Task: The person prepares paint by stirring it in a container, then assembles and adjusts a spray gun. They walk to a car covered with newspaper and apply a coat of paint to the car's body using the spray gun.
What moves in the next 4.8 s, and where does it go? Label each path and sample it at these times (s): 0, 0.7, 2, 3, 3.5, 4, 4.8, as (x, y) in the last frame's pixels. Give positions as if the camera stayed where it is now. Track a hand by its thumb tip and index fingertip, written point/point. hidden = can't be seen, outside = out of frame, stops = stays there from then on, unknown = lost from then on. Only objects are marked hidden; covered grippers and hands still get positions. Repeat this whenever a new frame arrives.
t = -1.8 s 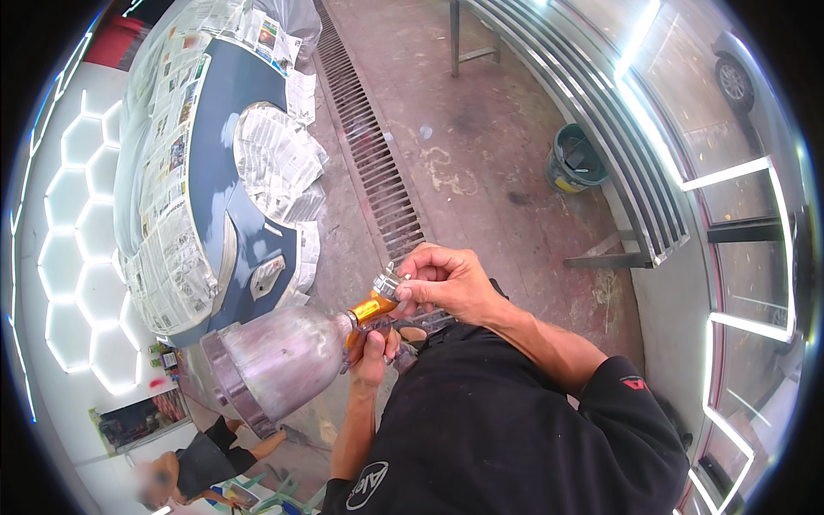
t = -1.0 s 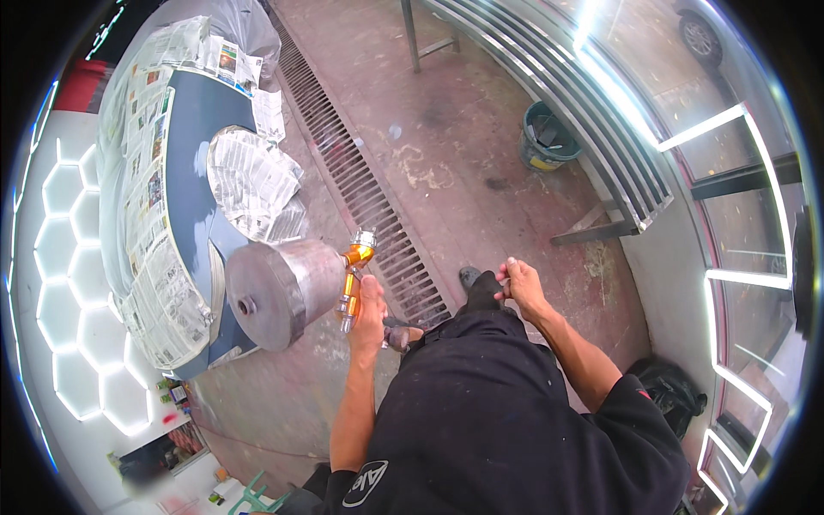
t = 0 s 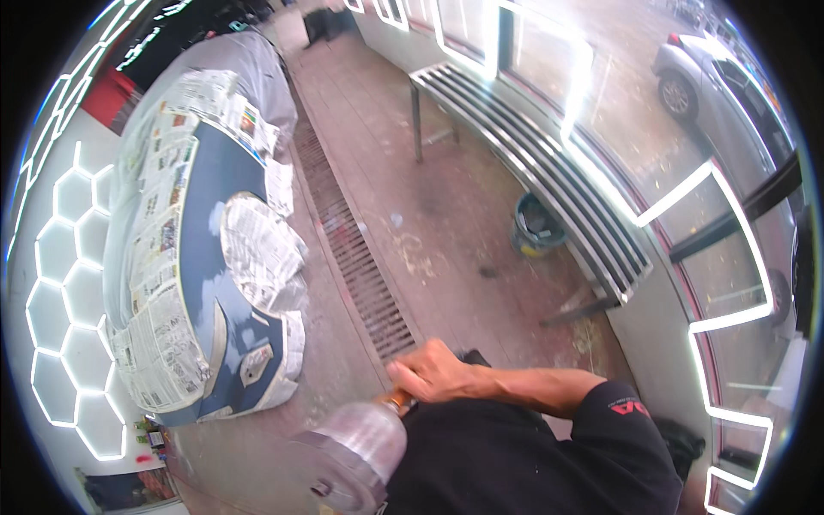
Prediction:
orange spray gun with paint cup: (363, 438) (468, 391) (450, 511) (486, 403) (511, 446) (548, 465) (577, 457)
silver spray gun air cap: hidden hidden (487, 483) (538, 258) (559, 297) (570, 310) (558, 286)
left hand: (395, 419)/(396, 413) (447, 405)/(442, 388) (476, 510)/(472, 471) (525, 381)/(507, 345) (544, 425)/(522, 367) (577, 439)/(545, 381) (603, 425)/(564, 379)
right hand: (392, 375)/(410, 380) (469, 372)/(458, 364) (505, 498)/(471, 480) (536, 274)/(519, 287) (561, 323)/(546, 323) (575, 328)/(570, 337) (556, 283)/(540, 296)

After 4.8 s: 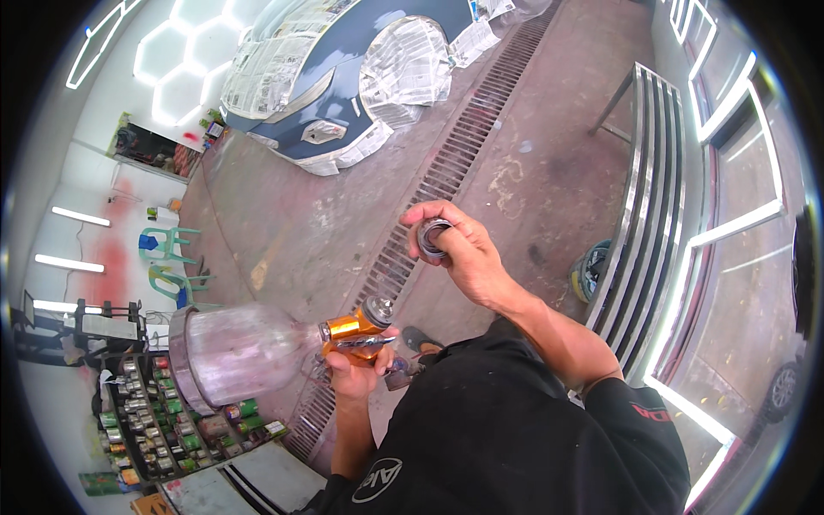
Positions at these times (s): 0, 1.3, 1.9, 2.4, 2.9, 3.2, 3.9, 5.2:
orange spray gun with paint cup: (281, 345) (328, 258) (325, 250) (339, 255) (331, 253) (346, 263) (345, 255) (356, 259)
silver spray gun air cap: (435, 238) (427, 239) (421, 236) (432, 238) (427, 243) (433, 247) (438, 239) (456, 233)
left hand: (320, 365)/(371, 314) (407, 253)/(402, 240) (403, 251)/(398, 242) (416, 254)/(409, 244) (409, 255)/(398, 241) (419, 256)/(415, 247) stops
right hand: (437, 235)/(405, 220) (421, 238)/(403, 228) (419, 231)/(402, 217) (426, 236)/(407, 227) (431, 245)/(410, 232) (432, 247)/(412, 229) (433, 238)/(424, 223) (452, 228)/(438, 222)

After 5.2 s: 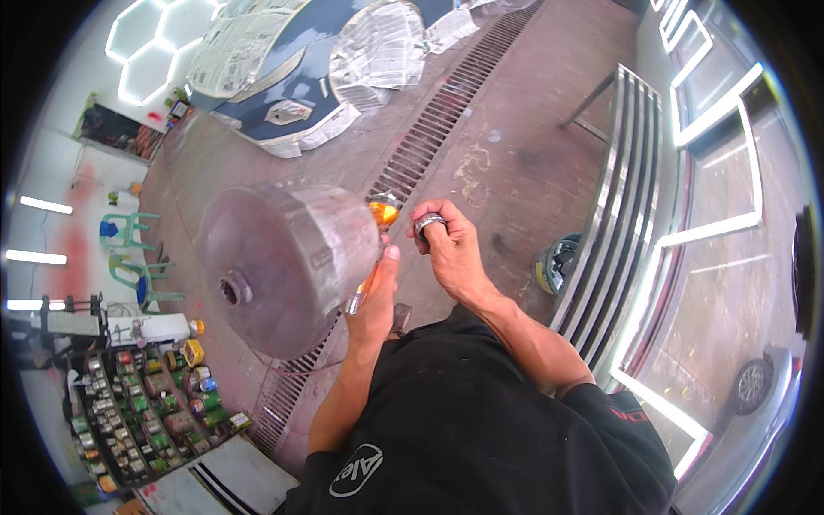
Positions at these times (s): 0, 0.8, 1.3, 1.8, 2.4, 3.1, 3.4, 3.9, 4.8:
orange spray gun with paint cup: (322, 252) (378, 214) (375, 213) (306, 227) (303, 246) (287, 233) (296, 234) (290, 244) (297, 255)
silver spray gun air cap: (430, 227) (477, 248) (455, 251) (411, 255) (415, 258) (406, 251) (411, 248) (406, 256) (434, 267)
left hand: (392, 249)/(381, 236) (451, 242)/(443, 224) (446, 256)/(445, 226) (396, 254)/(394, 227) (403, 265)/(396, 232) (388, 252)/(387, 226) (398, 258)/(389, 224) (395, 265)/(386, 232) (396, 267)/(388, 237)
right hand: (426, 221)/(412, 214) (474, 256)/(469, 229) (462, 252)/(457, 224) (436, 292)/(424, 264) (422, 296)/(417, 262) (419, 285)/(420, 264) (411, 286)/(412, 252) (403, 291)/(408, 256) (420, 287)/(431, 246)

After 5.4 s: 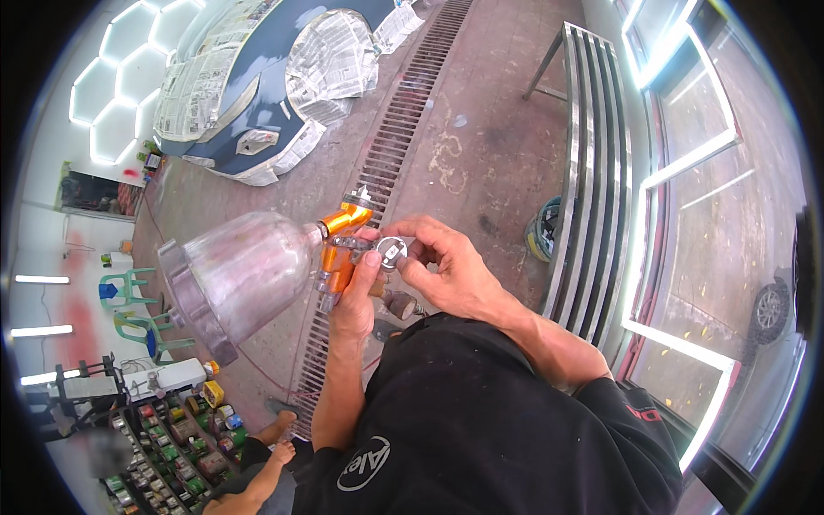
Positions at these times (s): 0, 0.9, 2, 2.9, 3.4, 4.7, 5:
orange spray gun with paint cup: (273, 261) (291, 284) (268, 332) (218, 389) (197, 433) (173, 372) (187, 388)
silver spray gun air cap: (391, 252) (397, 262) hidden (308, 306) (233, 366) (207, 380) (221, 364)
left hand: (374, 257)/(363, 229) (382, 268)/(371, 236) (321, 295)/(316, 282) (254, 379)/(268, 347) (226, 429)/(233, 400) (211, 410)/(230, 385) (213, 407)/(230, 380)
right hand: (396, 264)/(386, 238) (407, 271)/(392, 250) (422, 370)/(412, 372) (296, 319)/(280, 302) (234, 378)/(224, 357) (200, 389)/(209, 371) (216, 384)/(225, 359)

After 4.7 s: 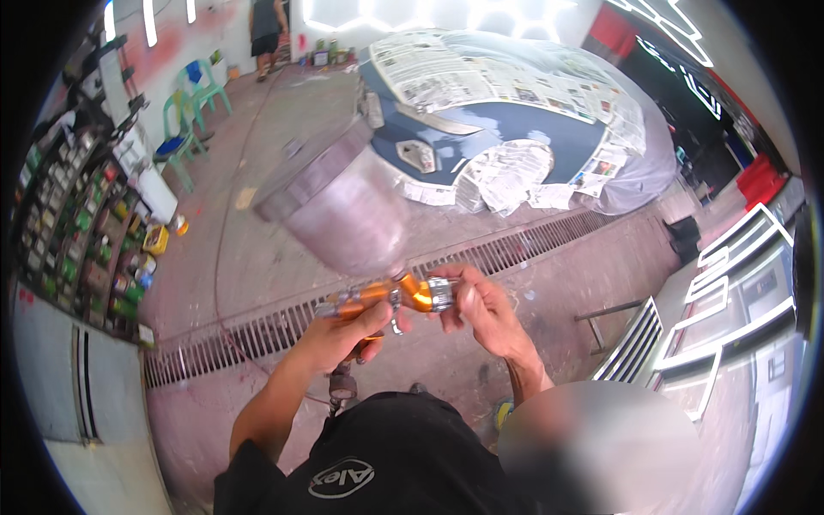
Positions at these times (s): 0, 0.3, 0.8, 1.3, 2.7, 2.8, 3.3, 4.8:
orange spray gun with paint cup: (363, 234) (358, 261) (346, 256) (366, 278) (387, 387) (401, 397) (396, 390) (409, 432)
silver spray gun air cap: (442, 294) (436, 293) (440, 292) (456, 316) hidden hidden (445, 361) (442, 378)
left hand: (381, 308)/(394, 309) (387, 310)/(401, 306) (378, 304)/(394, 298) (403, 328)/(410, 317) (419, 398)/(415, 390) (423, 398)/(420, 387) (421, 398)/(420, 380) (415, 403)/(419, 384)
right hand: (445, 294)/(427, 286) (430, 303)/(424, 290) (445, 301)/(429, 297) (452, 300)/(438, 304) (445, 382)/(455, 370) (452, 385)/(460, 375) (515, 402)/(522, 384) (490, 367)/(474, 368)

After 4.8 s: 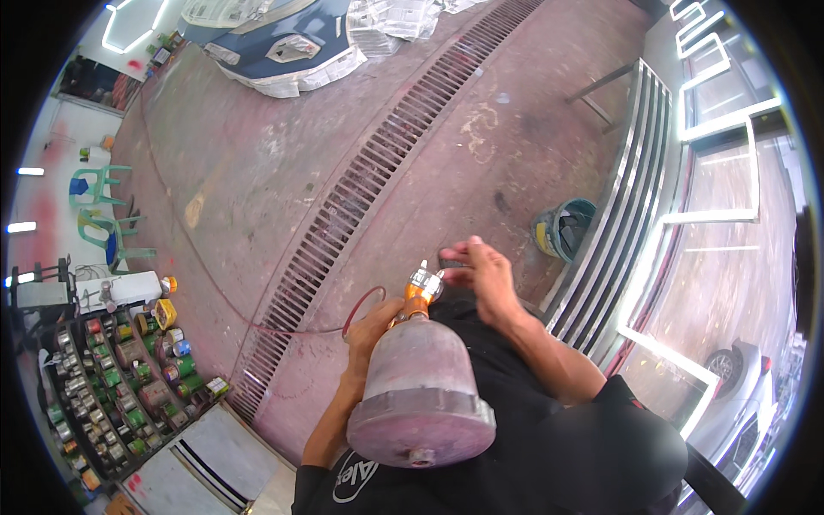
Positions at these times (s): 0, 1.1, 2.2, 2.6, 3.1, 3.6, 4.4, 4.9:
orange spray gun with paint cup: (418, 363) (431, 357) (248, 311) (246, 315) (256, 316) (335, 306) (558, 98) outside
silver spray gun air cap: (426, 281) (442, 273) (373, 283) (376, 282) (387, 279) (405, 234) (481, 75) (379, 2)
left hand: (410, 327)/(404, 303) (429, 315)/(423, 298) (325, 332)/(353, 291) (326, 335)/(353, 290) (340, 329)/(358, 288) (389, 288)/(387, 300) (493, 177)/(450, 144) (402, 93)/(418, 89)
right hand: (474, 242)/(457, 249) (493, 290)/(493, 287) (414, 266)/(392, 260) (419, 263)/(401, 255) (432, 246)/(409, 239) (476, 285)/(476, 287) (496, 109)/(480, 111) (409, 9)/(398, 34)

